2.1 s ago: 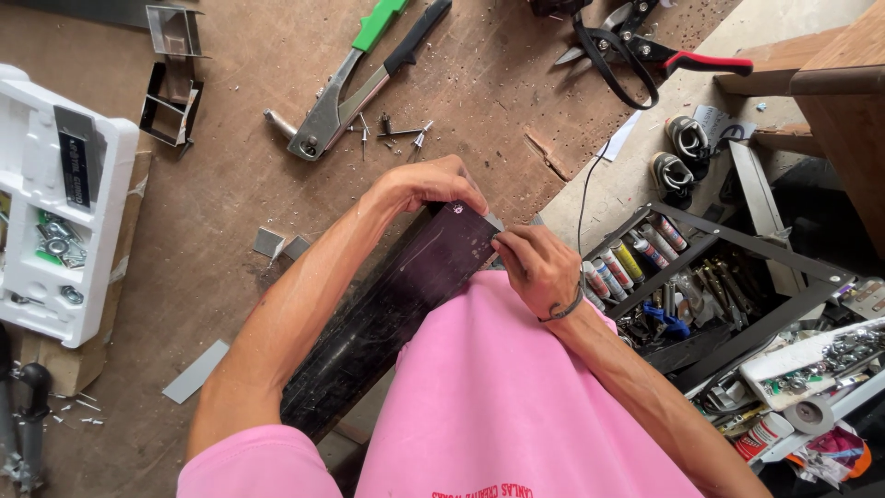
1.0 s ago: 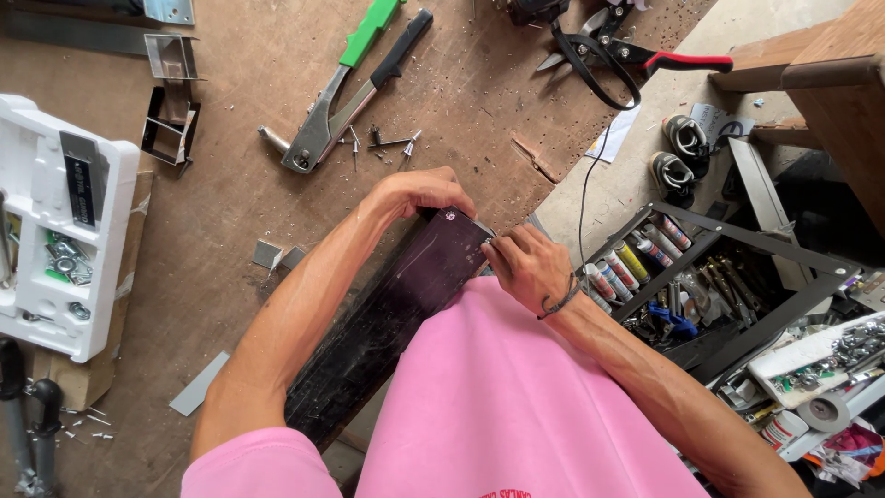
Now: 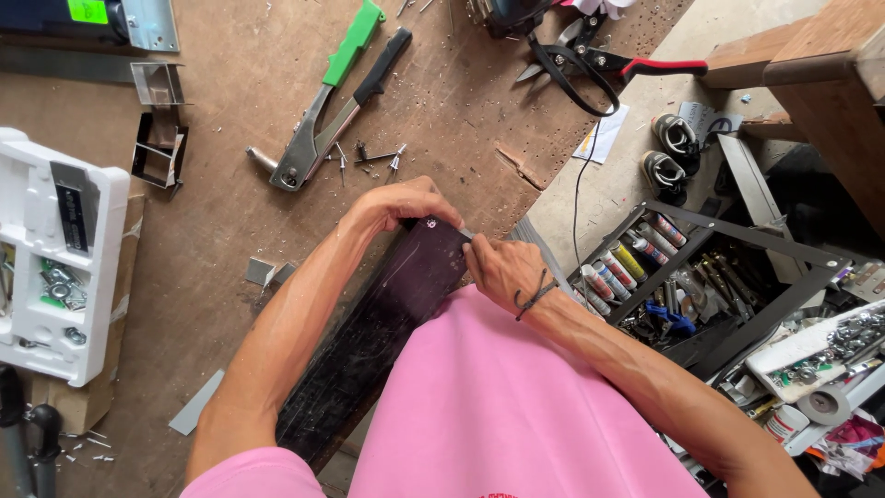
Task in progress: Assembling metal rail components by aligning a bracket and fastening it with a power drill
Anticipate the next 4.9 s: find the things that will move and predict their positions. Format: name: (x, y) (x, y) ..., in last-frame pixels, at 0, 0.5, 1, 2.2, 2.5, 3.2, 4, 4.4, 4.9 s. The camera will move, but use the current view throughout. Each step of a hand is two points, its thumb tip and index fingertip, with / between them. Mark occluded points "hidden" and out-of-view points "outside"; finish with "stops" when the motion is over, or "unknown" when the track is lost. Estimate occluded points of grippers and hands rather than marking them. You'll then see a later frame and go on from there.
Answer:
long black metal rail: (368, 338) (361, 339) (351, 326) (355, 328) (355, 330) (361, 330) (365, 331) (373, 332) (386, 336)
teal cordless power drill: (512, 15) outside (733, 207) (558, 308) (556, 304) (553, 305) (549, 303) (550, 306) (550, 311)
left hand: (458, 228)/(442, 227) (450, 225)/(446, 228) (439, 216)/(444, 218) (455, 226)/(462, 213) (460, 229)/(463, 213) (460, 224)/(463, 209) (463, 227)/(467, 215) (470, 211)/(463, 216) (478, 226)/(464, 213)
right hand: (466, 254)/(482, 257) outside (684, 128)/(623, 140) (536, 314)/(533, 275) (532, 311)/(530, 267) (528, 318)/(529, 265) (525, 310)/(527, 256) (529, 309)/(528, 257) (540, 302)/(536, 255)

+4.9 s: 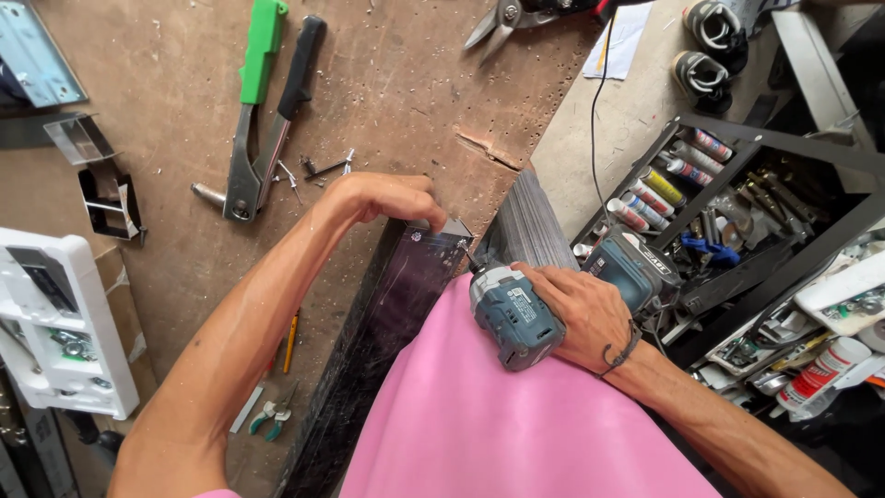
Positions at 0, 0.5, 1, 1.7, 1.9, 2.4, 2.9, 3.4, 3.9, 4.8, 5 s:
long black metal rail: (368, 365) (378, 361) (385, 362) stops
teal cordless power drill: (545, 307) (552, 303) (559, 308) (563, 307) (564, 307) (563, 307) (560, 305) (560, 305) (557, 302) stops
left hand: (447, 236)/(439, 212) (441, 232)/(439, 230) (447, 236)/(436, 240) (454, 236)/(433, 238) (452, 233)/(432, 237) (455, 236)/(438, 241) (456, 236)/(438, 240) (454, 231)/(439, 238) stops
right hand: (522, 315)/(513, 264) (531, 313)/(522, 262) (537, 316)/(528, 266) (539, 314)/(530, 266) (539, 314)/(529, 267) (541, 312)/(530, 264) (539, 310)/(529, 265) (537, 311)/(529, 264) stops

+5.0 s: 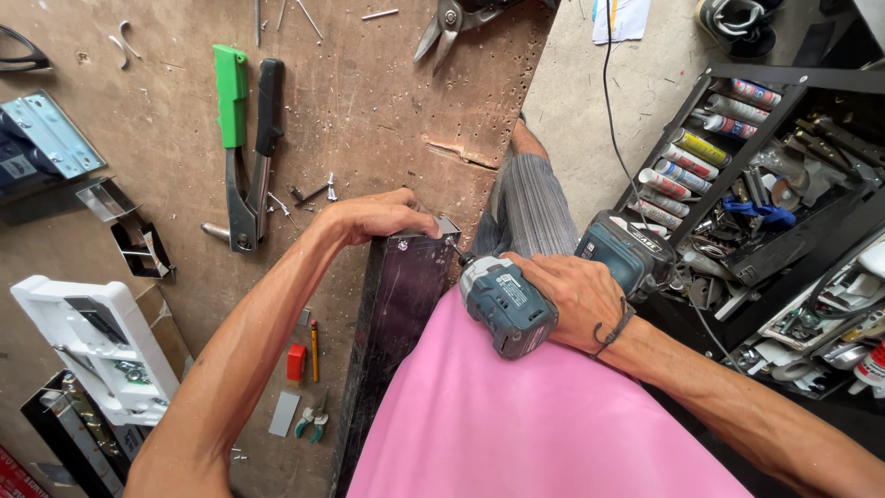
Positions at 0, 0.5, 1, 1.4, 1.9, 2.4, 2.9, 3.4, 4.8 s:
long black metal rail: (378, 371) (378, 371) (375, 372) (372, 374) (365, 378) (355, 384) (351, 384) (351, 380) (356, 376)
teal cordless power drill: (536, 295) (542, 290) (544, 293) (550, 291) (523, 310) (509, 309) (500, 308) stops
left hand: (432, 236)/(423, 243) (433, 216)/(430, 231) (389, 221)/(411, 216) (394, 218)/(412, 214) (396, 224)/(412, 224) (392, 224)/(409, 228) (394, 224)/(411, 226) (390, 220)/(411, 224) (390, 213)/(411, 217)
right hand: (516, 306)/(504, 259) (524, 296)/(508, 254) (528, 306)/(510, 258) (535, 305)/(520, 257) (500, 326)/(483, 274) (489, 323)/(468, 271) (477, 321)/(463, 276) (475, 316)/(460, 271) (478, 316)/(458, 265)

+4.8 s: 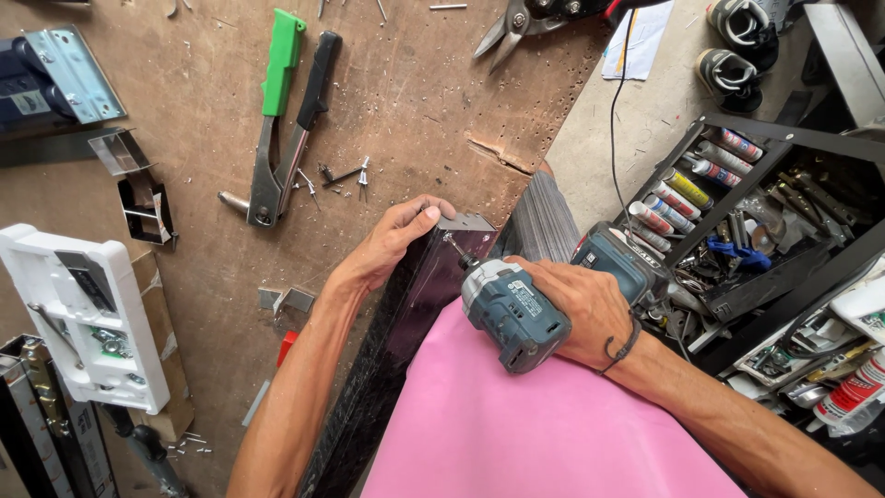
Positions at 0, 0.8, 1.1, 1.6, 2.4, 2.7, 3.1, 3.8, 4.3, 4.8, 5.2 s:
long black metal rail: (383, 362) (389, 354) (388, 356) (387, 357) (389, 363) (387, 357) (392, 370) (318, 405) (304, 415) (310, 407) (312, 408)
teal cordless power drill: (542, 302) (541, 299) (544, 300) (545, 301) (547, 301) (586, 308) (581, 304) (518, 291) (511, 276) (526, 266) (519, 268)
left hand: (438, 201)/(454, 209) (438, 201)/(452, 209) (439, 205)/(454, 212) (440, 208)/(455, 213) (438, 210)/(453, 215) (406, 189)/(419, 194) (476, 261)/(471, 220) (457, 244)/(444, 219) (444, 248)/(431, 230) stops
right hand: (517, 312)/(504, 259) (519, 309)/(506, 260) (521, 307)/(509, 258) (523, 307)/(510, 258) (527, 313)/(509, 259) (565, 325)/(553, 272) (560, 325)/(550, 268) (502, 325)/(492, 260) (510, 311)/(496, 248) (527, 305)/(508, 236) (518, 300)/(499, 236)

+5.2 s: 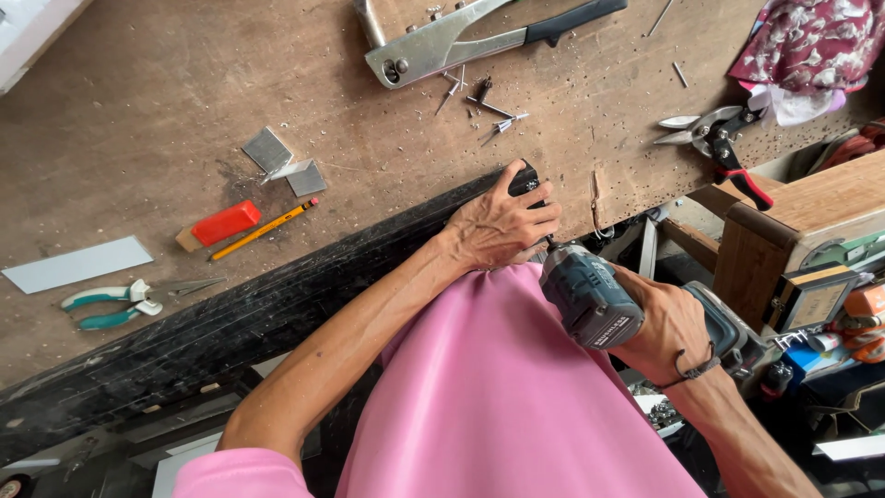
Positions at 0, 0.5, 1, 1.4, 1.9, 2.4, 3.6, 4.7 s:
long black metal rail: (256, 318) (258, 316) (261, 315) (260, 315) (263, 313) (265, 313) (272, 314) (278, 315)
teal cordless power drill: (611, 304) (612, 301) (613, 297) (615, 295) (617, 287) (634, 300) (610, 250) (592, 239)
left hand: (545, 241)/(545, 224) (540, 236)/(545, 225) (536, 229)/(546, 225) (534, 228)/(546, 225) (534, 227)/(547, 224) (536, 242)/(550, 228) (538, 231)/(553, 165) (528, 228)/(531, 191)
right hand: (594, 328)/(602, 268) (597, 329)/(605, 268) (604, 324)/(607, 263) (603, 325)/(606, 263) (611, 319)/(606, 255) (626, 321)/(614, 265) (618, 275)/(613, 220) (625, 249)/(593, 201)

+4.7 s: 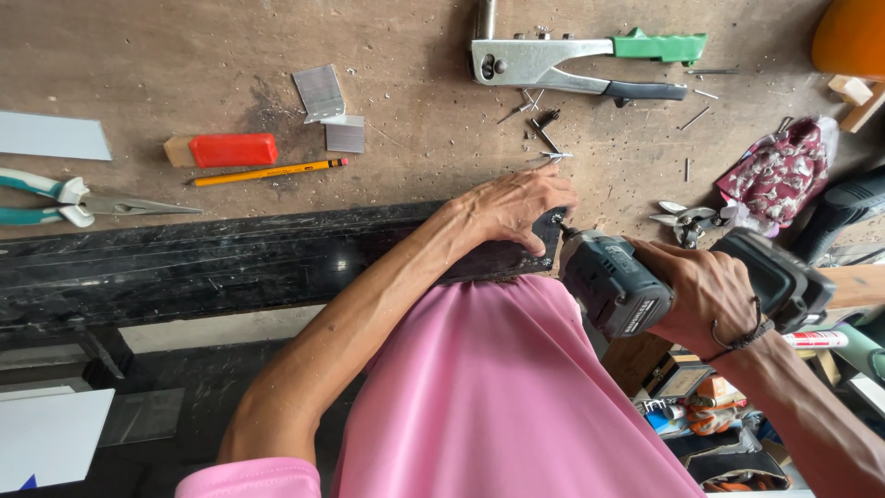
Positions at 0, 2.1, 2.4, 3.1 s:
long black metal rail: (249, 266) outside outside (296, 402)
teal cordless power drill: (647, 282) hidden hidden outside
left hand: (539, 253)/(557, 221) (535, 472)/(620, 425) (531, 447)/(621, 418) (293, 388)/(305, 382)

